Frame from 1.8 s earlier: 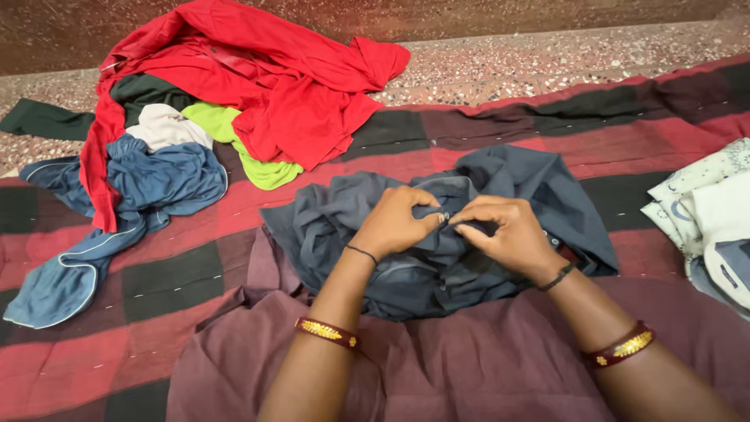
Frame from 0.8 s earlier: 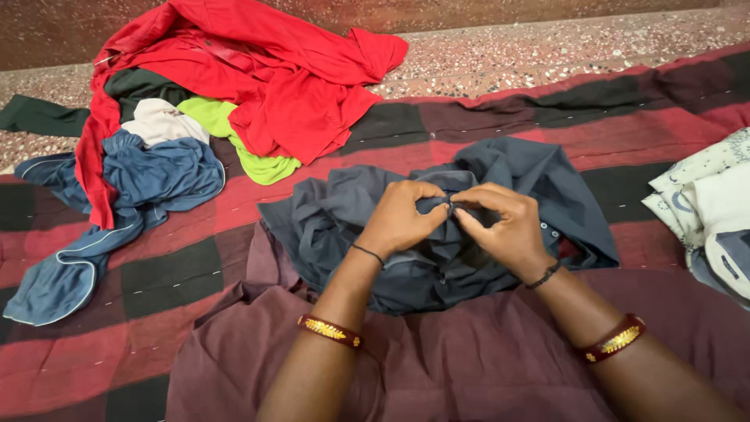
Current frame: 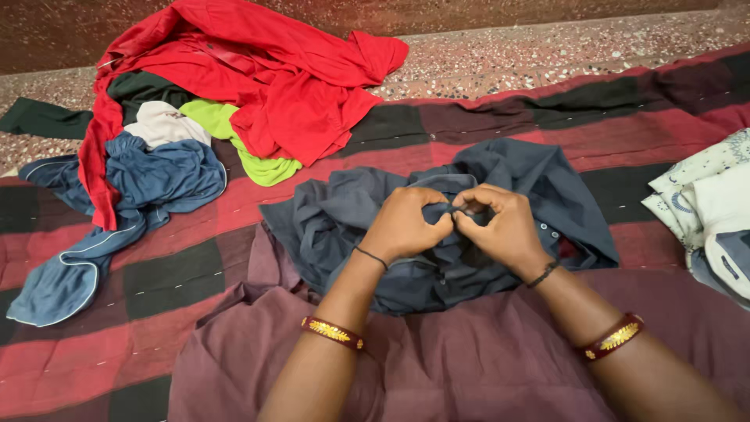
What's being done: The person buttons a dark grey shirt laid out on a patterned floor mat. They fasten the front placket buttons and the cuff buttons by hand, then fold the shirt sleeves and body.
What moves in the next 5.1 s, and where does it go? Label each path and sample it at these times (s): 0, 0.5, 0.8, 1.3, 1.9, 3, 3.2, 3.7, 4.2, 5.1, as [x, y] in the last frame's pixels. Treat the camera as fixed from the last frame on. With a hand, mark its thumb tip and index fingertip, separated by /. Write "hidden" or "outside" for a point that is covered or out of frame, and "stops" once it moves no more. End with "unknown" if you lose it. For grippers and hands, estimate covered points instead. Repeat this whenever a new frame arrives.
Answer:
dark grey button-up shirt: [448, 244] [450, 241] [450, 242] [446, 240] [444, 239] [434, 232] [433, 232] [434, 231] [396, 227] [451, 242]
left hand: [449, 220]/[444, 203] [446, 218]/[443, 201] [447, 218]/[445, 203] [448, 214]/[442, 202] [445, 208]/[442, 196] [503, 232]/[503, 201] [506, 238]/[507, 208] [515, 247]/[517, 218] [497, 229]/[491, 211] [441, 218]/[443, 203]
right hand: [459, 216]/[459, 203] [458, 212]/[459, 212] [459, 212]/[457, 211] [457, 208]/[453, 207] [458, 210]/[459, 200] [461, 211]/[462, 204] [460, 211]/[462, 204] [461, 213]/[462, 205] [463, 220]/[468, 214] [460, 220]/[459, 206]

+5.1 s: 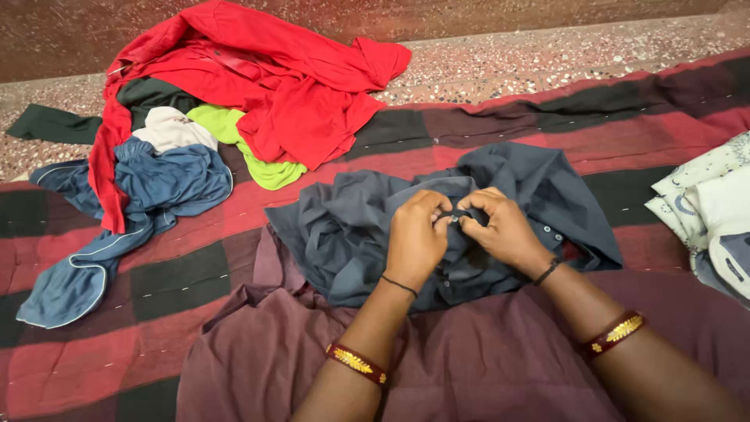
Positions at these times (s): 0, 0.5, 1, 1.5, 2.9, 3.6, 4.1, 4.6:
dark grey button-up shirt: [455, 244] [458, 242] [463, 247] [467, 248] [451, 244] [446, 232] [423, 214] [418, 207]
left hand: [444, 220]/[447, 205] [454, 216]/[448, 206] [451, 223]/[445, 213] [456, 225]/[449, 214] [444, 235]/[443, 217] [419, 192]/[408, 184] [336, 163]/[289, 141] [450, 286]/[458, 250]
right hand: [463, 222]/[462, 208] [462, 217]/[461, 206] [460, 218]/[459, 214] [462, 216]/[459, 217] [461, 222]/[459, 218] [480, 194]/[478, 178] [544, 177]/[546, 163] [520, 244]/[517, 226]

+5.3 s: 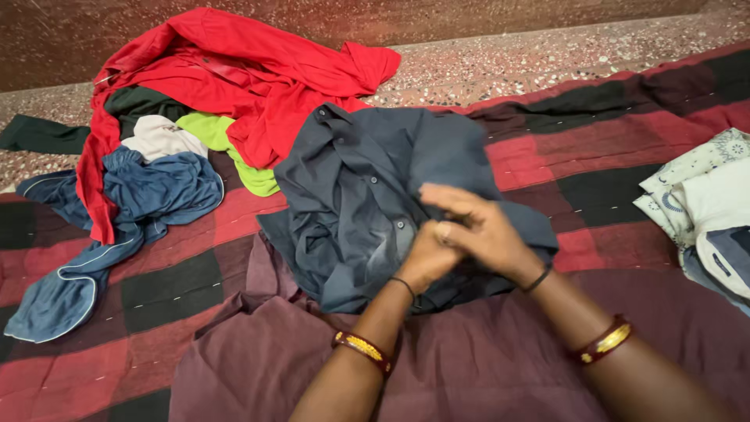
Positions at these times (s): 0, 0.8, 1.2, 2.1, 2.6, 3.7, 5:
dark grey button-up shirt: [393, 209] [402, 210] [398, 192] [392, 211] [389, 207] [375, 212] [380, 213]
left hand: [467, 243]/[471, 240] [369, 179]/[376, 176] [391, 186]/[400, 188] [378, 219]/[369, 212] [420, 219]/[417, 232] [445, 240]/[430, 200] [444, 243]/[437, 256]
right hand: [444, 225]/[428, 199] [466, 218]/[468, 187] [498, 197]/[493, 188] [510, 235]/[475, 221] [478, 214]/[483, 204] [518, 177]/[507, 158] [485, 196]/[484, 183]

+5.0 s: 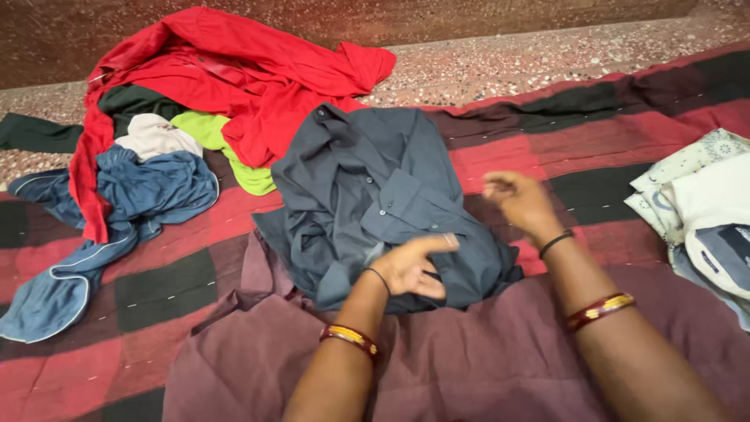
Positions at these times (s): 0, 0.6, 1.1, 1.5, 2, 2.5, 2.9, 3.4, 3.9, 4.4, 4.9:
left hand: [444, 239]/[437, 252] [421, 211]/[415, 205] [426, 221]/[417, 213] [427, 217]/[418, 208] [428, 215]/[418, 205] [430, 215]/[420, 207] [431, 215]/[420, 208] [429, 211]/[421, 206] [424, 208]/[414, 198] [435, 211]/[422, 196] [434, 212]/[427, 197]
right hand: [485, 194]/[484, 180] [459, 224]/[457, 198] [440, 227]/[444, 210] [445, 212]/[442, 201] [444, 212]/[443, 204] [445, 213]/[443, 204] [445, 213]/[442, 204] [443, 217]/[439, 206] [443, 213]/[440, 190] [442, 212]/[438, 212] [444, 214]/[442, 212]

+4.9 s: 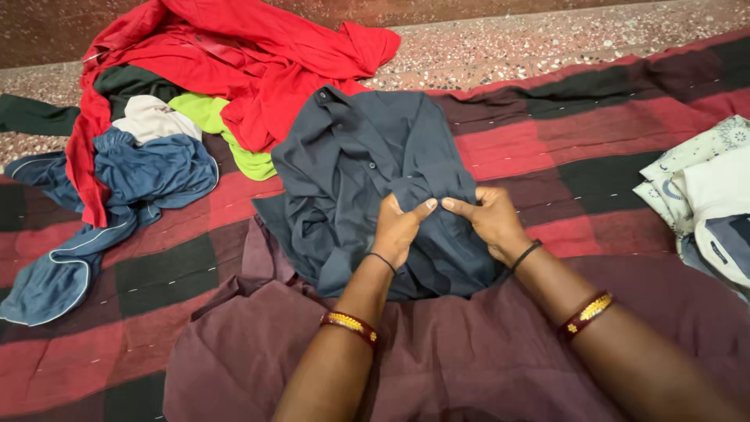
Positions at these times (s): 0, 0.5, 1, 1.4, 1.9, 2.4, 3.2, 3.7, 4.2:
left hand: [436, 203]/[429, 187] [436, 204]/[429, 187] [435, 200]/[430, 185] [404, 180]/[412, 173] [421, 198]/[418, 182] [441, 209]/[434, 191] [434, 196]/[427, 191] [419, 184]/[413, 179] [433, 192]/[428, 188]
right hand: [446, 204]/[444, 203] [444, 204]/[447, 203] [443, 203]/[453, 204] [444, 220]/[439, 204] [464, 198]/[460, 147] [465, 195]/[445, 171] [466, 194]/[455, 181] [462, 199]/[454, 187] [453, 203]/[451, 192]

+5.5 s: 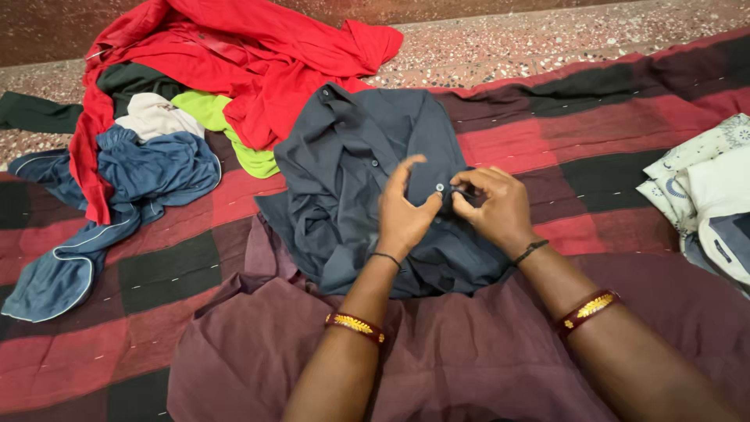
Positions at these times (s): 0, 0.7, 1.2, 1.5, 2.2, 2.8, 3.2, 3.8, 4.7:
left hand: [438, 192]/[424, 160] [440, 199]/[444, 184] [434, 199]/[441, 185] [433, 201]/[440, 191] [434, 202]/[439, 194] [444, 205]/[438, 199] [440, 209]/[435, 204] [439, 203]/[434, 202] [359, 192]/[334, 178]
right hand: [455, 196]/[457, 182] [450, 202]/[449, 185] [452, 204]/[449, 189] [451, 206]/[448, 194] [454, 203]/[448, 195] [452, 202]/[448, 197] [450, 206]/[446, 201] [451, 207]/[448, 179] [508, 159]/[564, 103]

